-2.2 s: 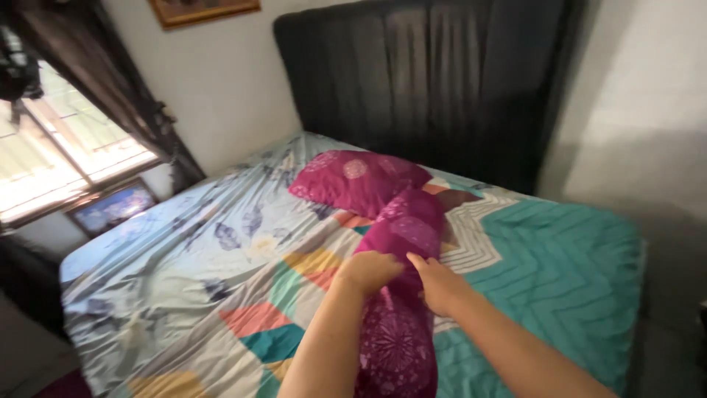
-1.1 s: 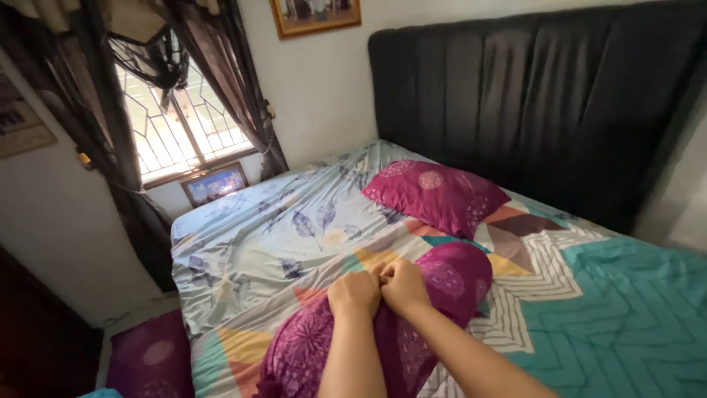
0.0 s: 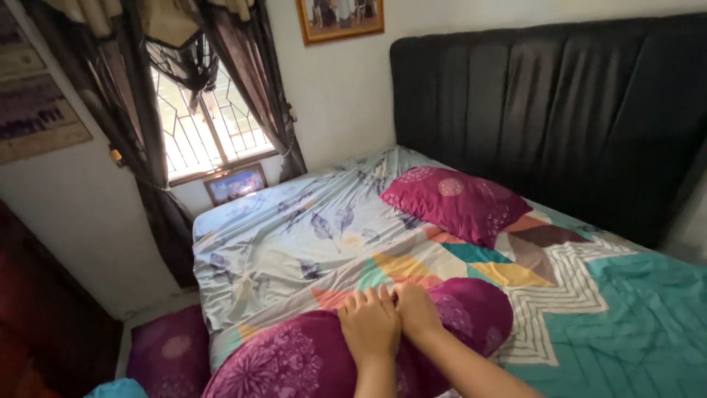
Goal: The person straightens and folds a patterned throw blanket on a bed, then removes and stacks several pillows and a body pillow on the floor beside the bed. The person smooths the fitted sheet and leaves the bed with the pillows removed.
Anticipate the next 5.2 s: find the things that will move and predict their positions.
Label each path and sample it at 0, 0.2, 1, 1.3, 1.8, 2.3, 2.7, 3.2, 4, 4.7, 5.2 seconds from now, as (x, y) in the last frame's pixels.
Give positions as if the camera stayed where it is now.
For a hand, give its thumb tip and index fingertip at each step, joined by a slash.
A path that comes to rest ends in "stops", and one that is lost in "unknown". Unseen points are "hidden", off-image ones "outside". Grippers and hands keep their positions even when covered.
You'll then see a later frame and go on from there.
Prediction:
long magenta bolster pillow: (359, 348) (370, 354) (326, 350) (377, 362) (391, 341) (374, 357) (309, 366) (256, 383) (199, 347) (162, 323) (162, 323)
left hand: (386, 289)/(376, 300) (385, 300)/(372, 322) (324, 265)/(305, 276) (336, 307)/(328, 325) (359, 275)/(350, 292) (339, 297)/(337, 319) (247, 314)/(247, 341) (169, 317)/(168, 340) (148, 297)/(139, 310) (128, 258)/(122, 254) (140, 296)/(139, 282)
right hand: (385, 295)/(392, 300) (384, 309)/(386, 311) (380, 301)/(380, 302) (377, 308)/(375, 308) (401, 298)/(404, 297) (353, 328)/(362, 327) outside outside (133, 368)/(155, 368) (138, 306)/(141, 298) (220, 293)/(232, 280)

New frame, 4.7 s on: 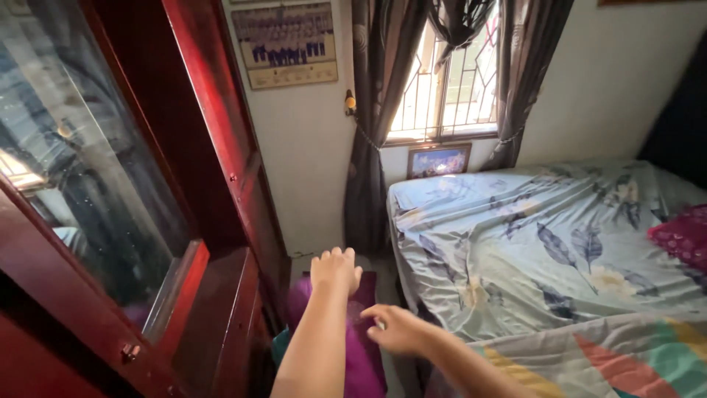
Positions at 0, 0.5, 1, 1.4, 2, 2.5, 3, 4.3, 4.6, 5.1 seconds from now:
left hand: (359, 265)/(346, 256) (384, 327)/(375, 303) (459, 370)/(458, 328) (560, 367)/(565, 315) outside outside outside outside outside outside
right hand: (368, 333)/(361, 317) (486, 357)/(488, 337) outside outside outside outside outside outside outside outside

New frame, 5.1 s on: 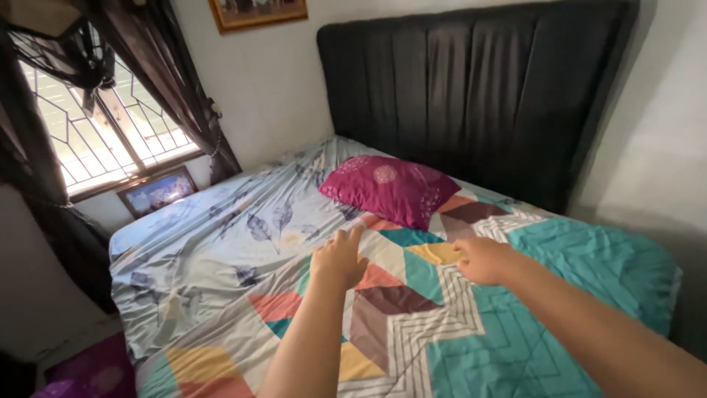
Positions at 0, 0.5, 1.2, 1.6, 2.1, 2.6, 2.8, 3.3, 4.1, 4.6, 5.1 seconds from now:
magenta rectangular pillow with medallion print: (389, 188) (389, 188) (389, 188) (389, 188) (389, 188) (389, 188) (389, 188) (389, 188) (389, 188) (388, 163) (395, 142)
left hand: (364, 261)/(357, 228) (378, 229)/(368, 198) (381, 201)/(367, 177) (368, 176)/(355, 156) (371, 181)/(361, 161) (398, 212)/(385, 194) (411, 219)/(396, 200) (418, 228)/(404, 210) (431, 229)/(414, 207) (408, 216)/(410, 219) (398, 186)/(399, 187)
right hand: (460, 265)/(457, 248) (447, 212)/(440, 199) (431, 175)/(424, 169) (419, 162)/(412, 157) (405, 172)/(399, 165) (421, 186)/(413, 180) (428, 187)/(419, 181) (423, 204)/(414, 195) (438, 209)/(414, 200) (420, 205)/(412, 207) (410, 175)/(408, 175)

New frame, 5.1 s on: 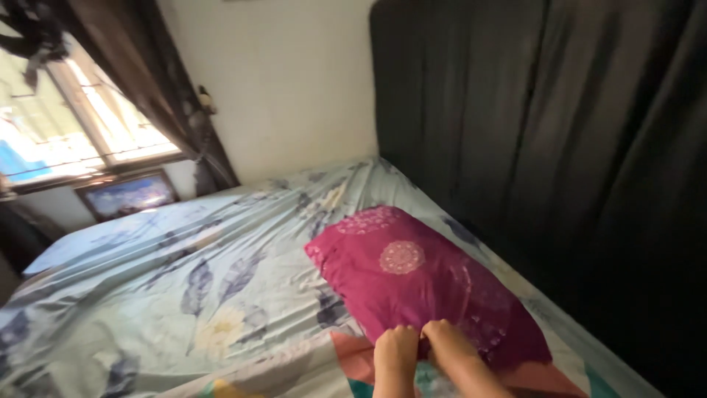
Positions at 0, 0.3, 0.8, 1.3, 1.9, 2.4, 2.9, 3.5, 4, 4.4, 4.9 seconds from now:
magenta rectangular pillow with medallion print: (420, 282) (442, 292) outside outside outside outside outside outside outside outside outside
left hand: (408, 341)/(408, 342) (405, 276)/(404, 279) (358, 255)/(360, 247) (241, 265)/(248, 250) (127, 329)/(136, 313) (163, 334)/(174, 291) (65, 375)/(73, 327) (63, 374)/(76, 333) (76, 388)/(84, 344) outside/(132, 341) outside/(147, 345)
right hand: (424, 346)/(423, 344) (426, 292)/(426, 291) (374, 268)/(376, 265) (265, 255)/(262, 243) (210, 337)/(211, 327) (153, 339)/(152, 315) (61, 344)/(67, 329) outside/(93, 327) outside/(109, 335) (156, 383)/(179, 334) outside/(190, 342)

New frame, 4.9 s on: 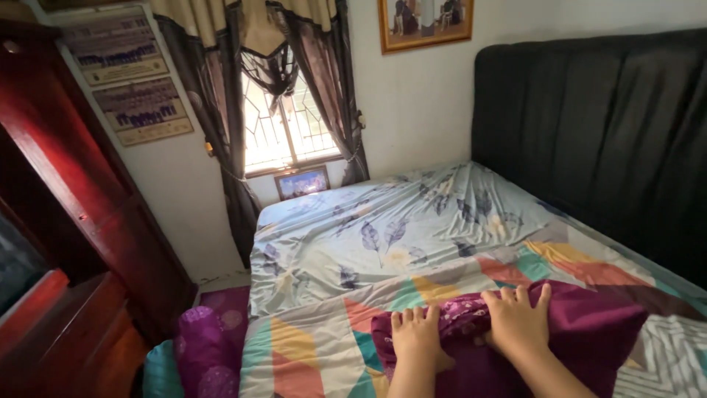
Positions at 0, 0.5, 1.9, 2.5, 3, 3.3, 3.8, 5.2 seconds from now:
magenta rectangular pillow with medallion print: (497, 352) (491, 355) outside outside outside outside outside (219, 346)
left hand: (449, 366)/(431, 309) (442, 371)/(430, 314) outside/(463, 334) outside/(500, 361) outside/(496, 355) outside/(483, 352) outside/(484, 354) (192, 281)/(199, 258)
right hand: (481, 336)/(486, 294) (473, 346)/(482, 303) (514, 375)/(521, 331) outside/(559, 358) outside/(559, 357) outside/(551, 350) (535, 395)/(545, 348) (240, 295)/(252, 276)

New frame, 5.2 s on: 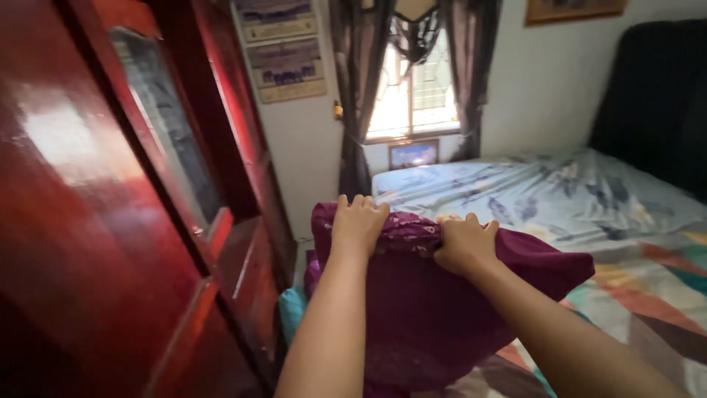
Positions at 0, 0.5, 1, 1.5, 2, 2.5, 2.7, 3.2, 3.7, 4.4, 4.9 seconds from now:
magenta rectangular pillow with medallion print: (431, 298) (400, 283) (401, 251) (346, 270) stops
left hand: (374, 233)/(380, 211) (355, 237)/(356, 210) (350, 214)/(351, 192) (327, 227)/(317, 215) (333, 228)/(326, 210) (435, 211)/(437, 178) (465, 232)/(475, 193) (516, 249)/(531, 211) (567, 278)/(574, 235) (600, 291)/(590, 244) (573, 316)/(554, 272)
right hand: (433, 251)/(441, 234) (401, 241)/(406, 221) (391, 217)/(399, 197) (392, 214)/(390, 196) (442, 224)/(450, 214) (533, 260)/(548, 249) (563, 282)/(578, 268) (706, 354)/outside outside outside outside

